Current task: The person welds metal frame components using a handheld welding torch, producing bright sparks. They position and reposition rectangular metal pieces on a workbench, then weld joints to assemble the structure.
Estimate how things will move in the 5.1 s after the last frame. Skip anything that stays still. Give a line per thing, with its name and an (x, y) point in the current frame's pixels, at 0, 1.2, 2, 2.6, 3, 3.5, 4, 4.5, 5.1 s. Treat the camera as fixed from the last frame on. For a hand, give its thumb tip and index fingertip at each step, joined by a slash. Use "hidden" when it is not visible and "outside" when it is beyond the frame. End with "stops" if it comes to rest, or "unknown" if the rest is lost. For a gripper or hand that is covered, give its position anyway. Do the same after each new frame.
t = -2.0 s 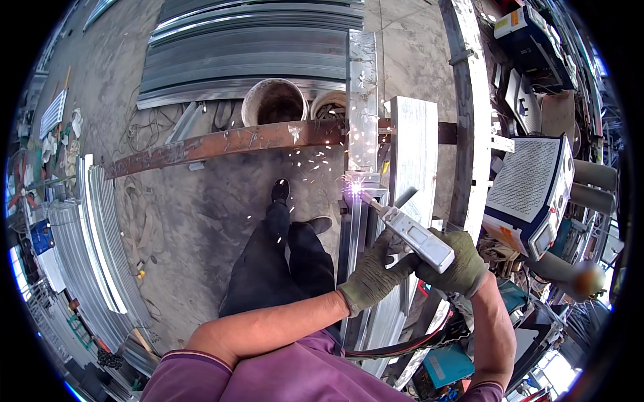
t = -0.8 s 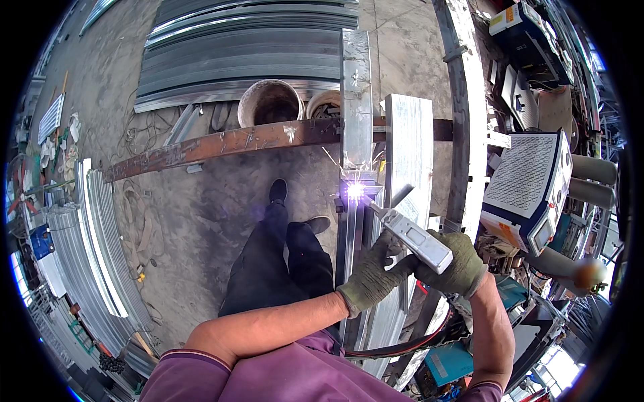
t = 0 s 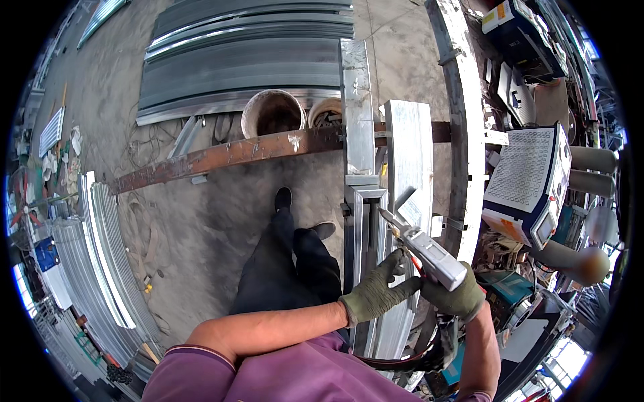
silver handheld welding gun: (429, 253) (328, 268) (324, 292) (361, 338) (354, 356) (352, 350) (297, 319) (298, 311) (317, 303)
long narrow rectangular metal frame: (362, 281) (362, 281) (336, 304) (336, 310) (340, 315) (341, 350) (335, 367) (337, 348) (339, 343)
left hand: (417, 287)/(408, 248) (321, 306)/(337, 296) (325, 313)/(335, 308) (334, 340)/(343, 325) (334, 345)/(344, 334) (332, 363)/(342, 348) (287, 341)/(289, 329) (291, 339)/(283, 323) (302, 337)/(292, 321)
right hand: (423, 286)/(425, 274) (314, 274)/(338, 259) (333, 374)/(343, 373) (332, 372)/(333, 370) (333, 378)/(336, 375) (331, 389)/(332, 386) (347, 390)/(346, 387) (370, 371)/(372, 367) (369, 359)/(379, 349)

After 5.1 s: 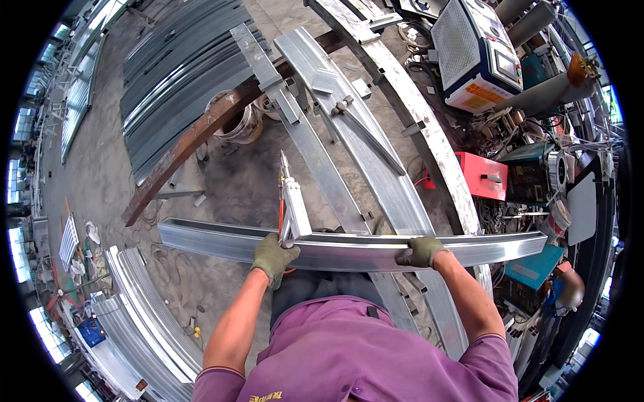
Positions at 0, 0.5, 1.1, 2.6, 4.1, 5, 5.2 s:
silver handheld welding gun: (295, 206) (313, 186) (340, 207) (229, 232) (167, 270) (216, 266) (222, 260)
long narrow rectangular metal frame: (350, 252) (329, 243) (330, 243) (282, 246) (275, 241) stops
metal-handled hammer: (365, 133) (365, 133) (365, 133) hidden (284, 153) (223, 223) (222, 223)
left hand: (298, 250)/(284, 241) (303, 238)/(289, 232) (318, 253)/(310, 243) (257, 255)/(259, 250) (171, 272)/(177, 260) (226, 279)/(221, 266) (236, 273)/(223, 263)
right hand: (397, 262)/(409, 250) (396, 255)/(397, 232) (422, 250)/(414, 234) (254, 256)/(254, 228) (298, 163)/(305, 166) (235, 232)/(241, 230) (235, 232)/(241, 232)

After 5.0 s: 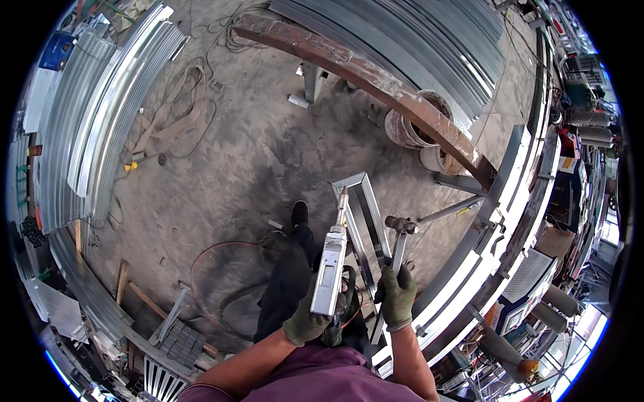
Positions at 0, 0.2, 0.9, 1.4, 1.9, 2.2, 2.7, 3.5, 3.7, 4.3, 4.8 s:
silver handheld welding gun: (331, 266) (344, 269) (347, 267) (346, 264) (348, 262) (349, 262) (351, 263) (359, 263) (361, 264) stops
left hand: (341, 302)/(338, 275) (350, 302)/(343, 274) (353, 302)/(345, 275) (351, 299)/(345, 275) (348, 303)/(348, 272) (350, 297)/(348, 272) (352, 304)/(353, 271) (363, 304)/(362, 273) (363, 306)/(362, 271) (374, 300)/(363, 274) (372, 306)/(364, 278)

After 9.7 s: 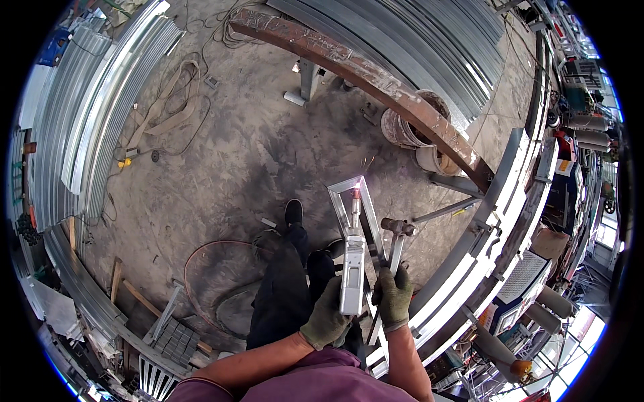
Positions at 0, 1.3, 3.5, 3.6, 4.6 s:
silver handheld welding gun: (353, 269) (229, 210) (256, 180) (256, 179) (262, 182)
long narrow rectangular metal frame: (376, 293) (394, 314) (392, 305) stops
metal-handled hammer: (394, 257) (382, 252) (326, 270) (325, 270) hidden
left hand: (355, 312)/(357, 277) (292, 240)/(275, 213) (241, 171)/(243, 175) (241, 170)/(244, 175) (246, 177)/(251, 175)
right hand: (383, 269)/(383, 269) (372, 263)/(371, 259) (311, 266)/(311, 262) (311, 266)/(310, 262) unknown

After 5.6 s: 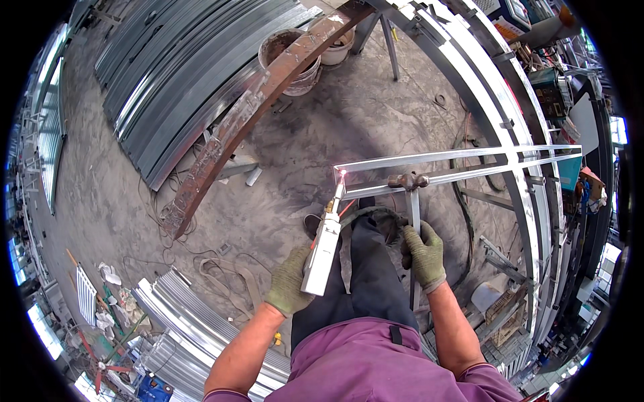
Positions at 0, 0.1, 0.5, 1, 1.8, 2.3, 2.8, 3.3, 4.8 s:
silver handheld welding gun: (322, 250) (322, 250) (324, 251) (326, 252) (327, 252) (328, 252) (328, 252) (328, 251) (234, 299)
long narrow rectangular metal frame: (467, 165) (467, 165) (467, 165) (467, 165) (467, 165) (467, 165) (467, 165) (467, 165) (450, 173)
metal-handled hammer: (415, 214) (415, 214) (414, 214) (415, 213) (416, 213) (416, 212) (416, 212) (417, 212) (339, 159)
left hand: (316, 265)/(314, 256) (316, 265)/(313, 256) (319, 265)/(316, 258) (316, 266)/(318, 258) (321, 275)/(320, 257) (322, 275)/(321, 256) (325, 278)/(320, 256) (326, 279)/(320, 257) (257, 293)/(248, 290)
right hand: (406, 228)/(403, 225) (406, 228)/(403, 224) (406, 228)/(403, 224) (407, 227)/(404, 223) (408, 226)/(404, 224) (409, 226)/(404, 224) (409, 227)/(405, 224) (409, 226)/(406, 222) (354, 164)/(359, 146)

